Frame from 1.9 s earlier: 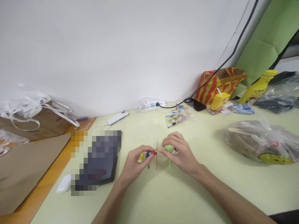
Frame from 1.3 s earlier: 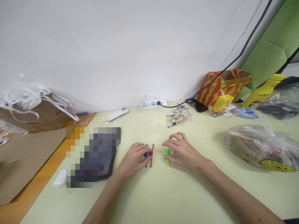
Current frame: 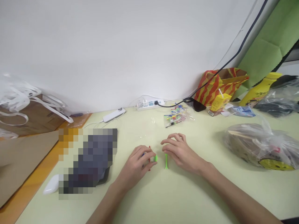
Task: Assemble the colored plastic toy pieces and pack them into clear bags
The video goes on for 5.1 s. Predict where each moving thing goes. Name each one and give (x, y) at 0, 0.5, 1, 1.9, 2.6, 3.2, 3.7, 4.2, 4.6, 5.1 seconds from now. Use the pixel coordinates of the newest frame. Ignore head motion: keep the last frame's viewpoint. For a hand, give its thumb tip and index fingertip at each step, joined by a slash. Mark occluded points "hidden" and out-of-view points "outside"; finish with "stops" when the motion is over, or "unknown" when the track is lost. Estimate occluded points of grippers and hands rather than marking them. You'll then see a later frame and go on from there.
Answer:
green plastic stick: (167, 159) (166, 159) (163, 155) (157, 162) (157, 162) (157, 165) (160, 166) (157, 159) (155, 158) (154, 156)
white suction cup: hidden hidden hidden hidden hidden hidden hidden (171, 153) (170, 153) (163, 164)
left hand: (154, 161)/(156, 159) (152, 159)/(152, 155) (152, 159)/(151, 154) (152, 161)/(156, 156) (152, 162)/(157, 158) (152, 163)/(157, 161) (156, 163)/(158, 161) (153, 159)/(157, 155) (151, 159)/(156, 153) (161, 166)/(162, 152)
right hand: (168, 152)/(163, 155) (171, 159)/(165, 164) (161, 163)/(160, 169) (161, 163)/(156, 171) (162, 164)/(157, 174) (164, 166)/(158, 178) (163, 168)/(157, 178) (177, 144)/(176, 146) (172, 156)/(170, 155) (166, 161)/(163, 165)

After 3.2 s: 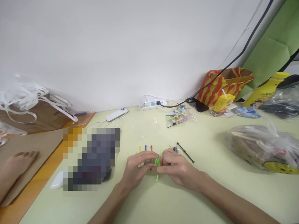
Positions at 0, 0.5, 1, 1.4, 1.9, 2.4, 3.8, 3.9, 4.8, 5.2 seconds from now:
green plastic stick: (158, 164) (161, 165) (158, 158) (156, 157) stops
green suction cup: (156, 162) (158, 162) (156, 156) (154, 155) hidden hidden hidden hidden hidden hidden
white plastic stick: hidden hidden (179, 160) (178, 160) (178, 160) (177, 159) (156, 153) stops
white suction cup: hidden hidden (172, 153) (172, 153) (164, 163) (158, 158) (157, 156) (157, 156) (155, 155) (154, 155)
left hand: (154, 162)/(158, 160) (157, 162)/(159, 160) (155, 158)/(159, 155) (153, 158)/(157, 153) (162, 165)/(164, 151) (158, 162)/(160, 158) (157, 160)/(156, 155) (157, 161)/(156, 156) (156, 159)/(154, 156) (155, 159)/(153, 156)
right hand: (165, 165)/(159, 177) (165, 167)/(158, 177) (178, 144)/(178, 146) (173, 156)/(172, 155) (167, 160)/(164, 164) (177, 149)/(174, 153) (164, 158)/(162, 161) (164, 159)/(161, 161) (163, 161)/(155, 156) (162, 163)/(153, 156)

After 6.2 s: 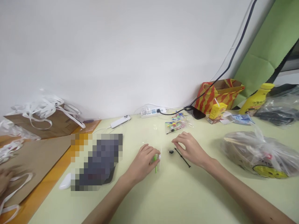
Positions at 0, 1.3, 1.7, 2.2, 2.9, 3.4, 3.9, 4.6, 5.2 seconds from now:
black plastic stick: (182, 157) (173, 149) (170, 150) (170, 150) (174, 154) (171, 159) stops
black suction cup: (171, 152) (166, 148) (167, 149) (169, 152) (172, 153) (169, 158) stops
yellow suction-cup toy: hidden (139, 161) (139, 161) (139, 161) (139, 161) (139, 161) (139, 161) (139, 161) (149, 156)
left hand: (159, 160)/(161, 157) (165, 149)/(164, 151) (167, 153)/(168, 148) (167, 155)/(169, 150) (171, 157)/(172, 153) (170, 161)/(174, 155) (138, 140)/(140, 139) (135, 161)/(138, 159) (145, 159)/(146, 158)
right hand: (175, 143)/(173, 146) (173, 151)/(173, 153) (170, 153)/(170, 153) (172, 154)/(169, 155) (172, 149)/(177, 157) (174, 149)/(178, 156) (179, 151)/(186, 157) (176, 151)/(173, 148) (168, 165)/(165, 158)

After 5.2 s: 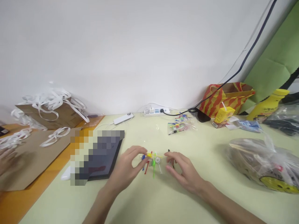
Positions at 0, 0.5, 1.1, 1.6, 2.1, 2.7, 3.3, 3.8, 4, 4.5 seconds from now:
yellow suction-cup toy: (150, 155) (167, 148) (170, 144) (167, 139) (156, 135) (148, 138) (147, 140) stops
blue suction-cup toy: (143, 159) (143, 159) (143, 159) (143, 159) (143, 159) (143, 159) (143, 159) (141, 168) (138, 163) (161, 135)
small clear plastic bag: (151, 134) (151, 134) (152, 134) (149, 140) (149, 140) (147, 142) (149, 143) (151, 141) (150, 140) (148, 141)
left hand: (145, 158)/(146, 157) (160, 142)/(159, 135) (152, 141)/(150, 128) (151, 147)/(149, 133) (150, 148)/(148, 133) (151, 152)/(149, 134) (152, 151)/(149, 133) (146, 147)/(148, 131) (147, 148)/(148, 131) (151, 151)/(147, 130)
right hand: (169, 166)/(165, 158) (178, 146)/(176, 150) (179, 144)/(179, 147) (176, 138)/(177, 141) (163, 132)/(163, 134) (152, 135)/(152, 137) (154, 152)/(155, 152) (140, 166)/(140, 165) (137, 165)/(135, 161) (163, 139)/(159, 133)

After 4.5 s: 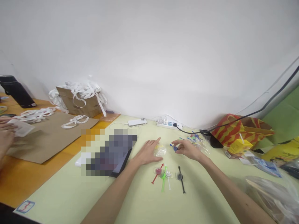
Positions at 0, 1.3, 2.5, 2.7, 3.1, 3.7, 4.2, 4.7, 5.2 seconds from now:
red suction-cup toy: (158, 172) (158, 172) (158, 172) (158, 172) (158, 173) (162, 152) (174, 143) (172, 152) (162, 152)
blue suction-cup toy: (175, 148) (157, 148) stops
right hand: (177, 152)/(172, 145) (167, 148)/(164, 147) (163, 146)/(163, 144) (168, 143)/(167, 143) (157, 177)/(159, 174) (162, 151)/(163, 152) (174, 146)/(174, 140) (174, 150)/(171, 150) (168, 152)/(168, 151)

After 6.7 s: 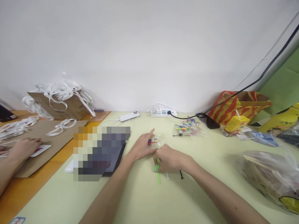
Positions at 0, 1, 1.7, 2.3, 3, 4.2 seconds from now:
green plastic stick: (158, 169) (173, 136) (164, 138) (157, 139) stops
green suction cup: (156, 168) (171, 138) (163, 140) hidden hidden hidden
white plastic stick: (167, 175) (167, 175) (167, 175) (167, 175) (167, 175) (170, 138)
white suction cup: (165, 163) (165, 163) (165, 163) (165, 163) (165, 163) (169, 140)
right hand: (161, 170)/(159, 170) (175, 140)/(171, 135) (172, 139)/(170, 139) (165, 138)/(162, 137) (164, 139)/(162, 137) (180, 140)/(175, 139)

